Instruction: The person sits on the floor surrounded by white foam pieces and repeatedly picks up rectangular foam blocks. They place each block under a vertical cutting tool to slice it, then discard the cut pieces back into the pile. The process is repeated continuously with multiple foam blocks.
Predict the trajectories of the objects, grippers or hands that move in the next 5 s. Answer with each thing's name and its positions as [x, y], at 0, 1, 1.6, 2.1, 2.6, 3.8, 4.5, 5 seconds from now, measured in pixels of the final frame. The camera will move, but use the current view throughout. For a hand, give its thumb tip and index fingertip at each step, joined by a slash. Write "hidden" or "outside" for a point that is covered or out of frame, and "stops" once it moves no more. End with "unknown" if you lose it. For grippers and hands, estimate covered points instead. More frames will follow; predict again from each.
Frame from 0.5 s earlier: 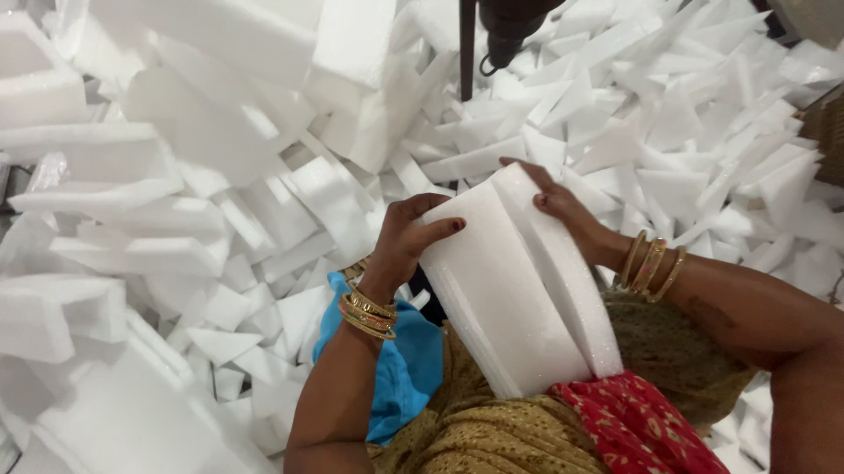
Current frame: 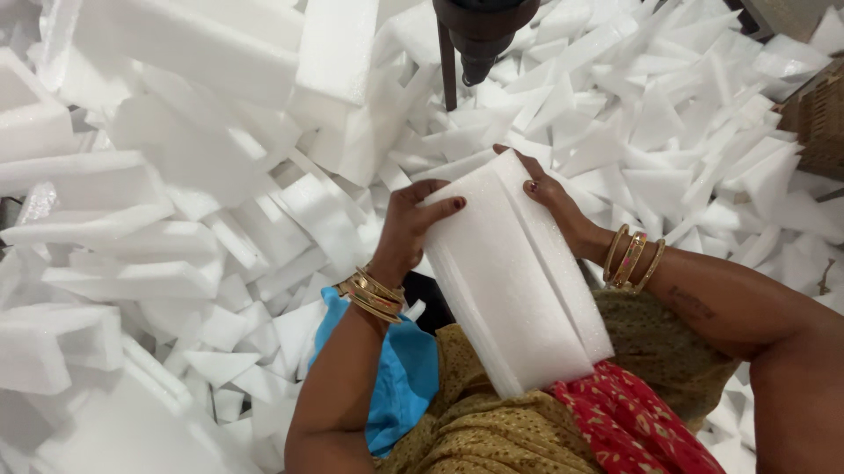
stack of white foam sheets: [512, 276] [501, 208] [480, 155] [506, 239] [495, 289] [463, 226] [494, 311] [492, 308]
left hand: [462, 204]/[460, 196] [450, 125]/[450, 117] [426, 72]/[425, 67] [459, 150]/[458, 146] [449, 199]/[448, 193] [393, 305]/[387, 292] [472, 249]/[461, 189] [467, 228]/[463, 202]
right hand: [523, 185]/[500, 148] [512, 112]/[498, 126] [492, 68]/[470, 80] [513, 149]/[501, 124] [505, 205]/[491, 158] [549, 178]/[536, 167] [522, 237]/[505, 218] [517, 255]/[506, 222]

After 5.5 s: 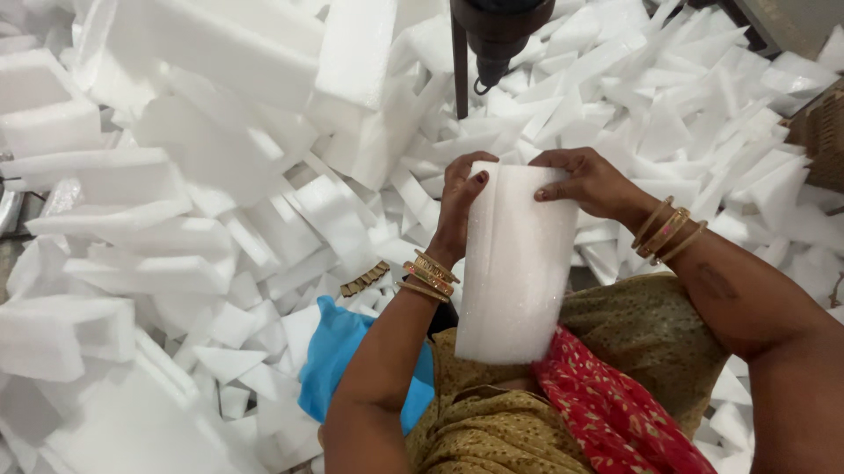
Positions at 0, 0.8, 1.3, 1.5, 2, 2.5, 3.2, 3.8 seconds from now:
stack of white foam sheets: [517, 263] [522, 146] [528, 232] [526, 263] [527, 307] [526, 303] [472, 224] [448, 245]
left hand: [485, 177]/[494, 162] [456, 45]/[478, 47] [482, 123]/[489, 145] [478, 154]/[483, 173] [472, 238]/[452, 205] [466, 317]/[457, 289] [416, 294]/[341, 254] [356, 245]/[348, 208]
right hand: [536, 196]/[524, 178] [530, 39]/[518, 27] [532, 147]/[525, 136] [529, 178]/[521, 166] [520, 231]/[509, 216] [527, 218]/[517, 204] [559, 153]/[552, 155] [548, 189]/[539, 191]

